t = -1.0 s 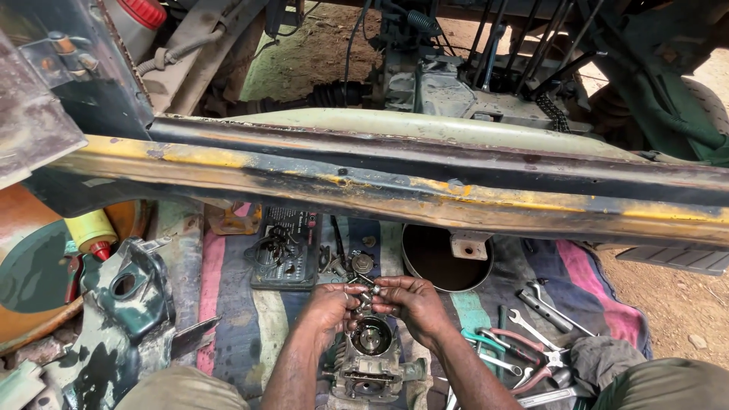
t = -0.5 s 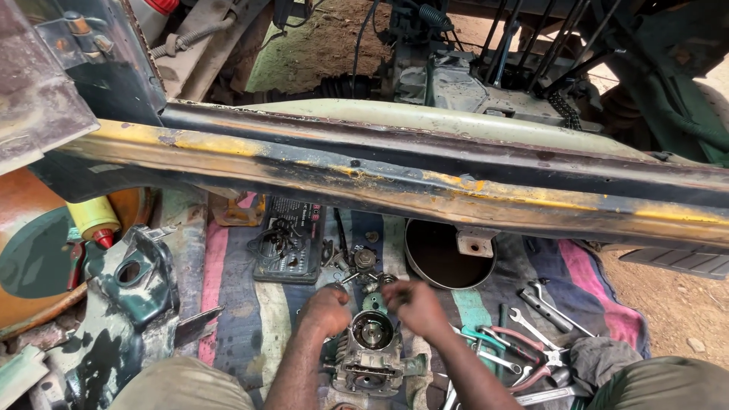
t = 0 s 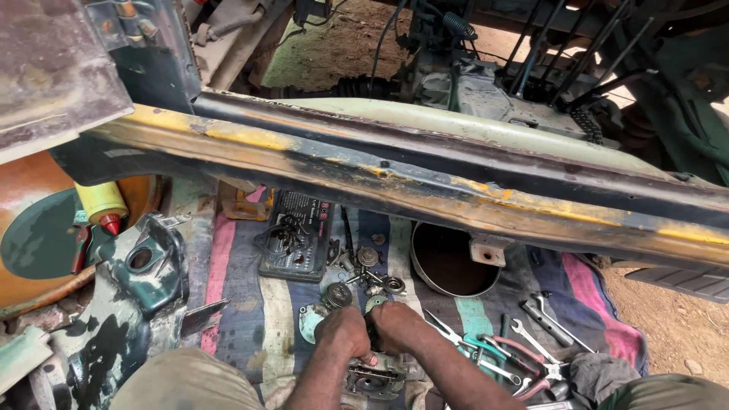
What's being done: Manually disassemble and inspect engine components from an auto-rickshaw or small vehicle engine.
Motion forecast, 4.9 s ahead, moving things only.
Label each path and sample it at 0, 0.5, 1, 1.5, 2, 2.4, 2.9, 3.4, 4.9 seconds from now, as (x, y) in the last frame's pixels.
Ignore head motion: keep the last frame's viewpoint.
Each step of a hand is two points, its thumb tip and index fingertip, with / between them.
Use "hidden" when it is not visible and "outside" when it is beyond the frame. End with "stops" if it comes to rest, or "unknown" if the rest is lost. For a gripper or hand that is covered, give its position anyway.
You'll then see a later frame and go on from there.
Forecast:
steel camshaft with bearings: (378, 334) (373, 329) (376, 332) (372, 331) (373, 321) (374, 313) (407, 297) (400, 293) (398, 305)
left hand: (374, 359)/(352, 339) (378, 357)/(355, 335) (379, 358)/(354, 338) (375, 361)/(347, 342) (383, 358)/(354, 337) (384, 351)/(359, 324) (391, 317)/(392, 286) (381, 311)/(384, 282) (371, 321)/(360, 279)
right hand: (383, 342)/(384, 329) (379, 346)/(369, 312) (388, 345)/(373, 322) (381, 340)/(381, 329) (377, 342)/(371, 325) (383, 323)/(376, 299) (432, 314)/(429, 287) (422, 305)/(419, 284) (417, 322)/(417, 300)

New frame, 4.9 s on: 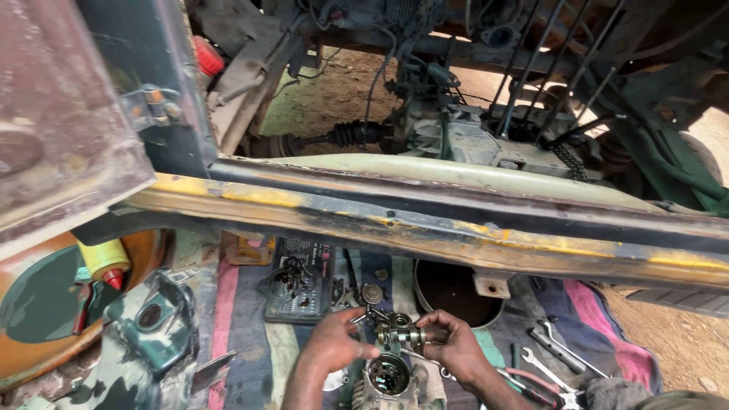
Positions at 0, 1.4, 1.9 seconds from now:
steel camshaft with bearings: (400, 336) (394, 329) (388, 324)
left hand: (374, 355)/(361, 313) (374, 347)/(379, 319) (375, 342)/(378, 315)

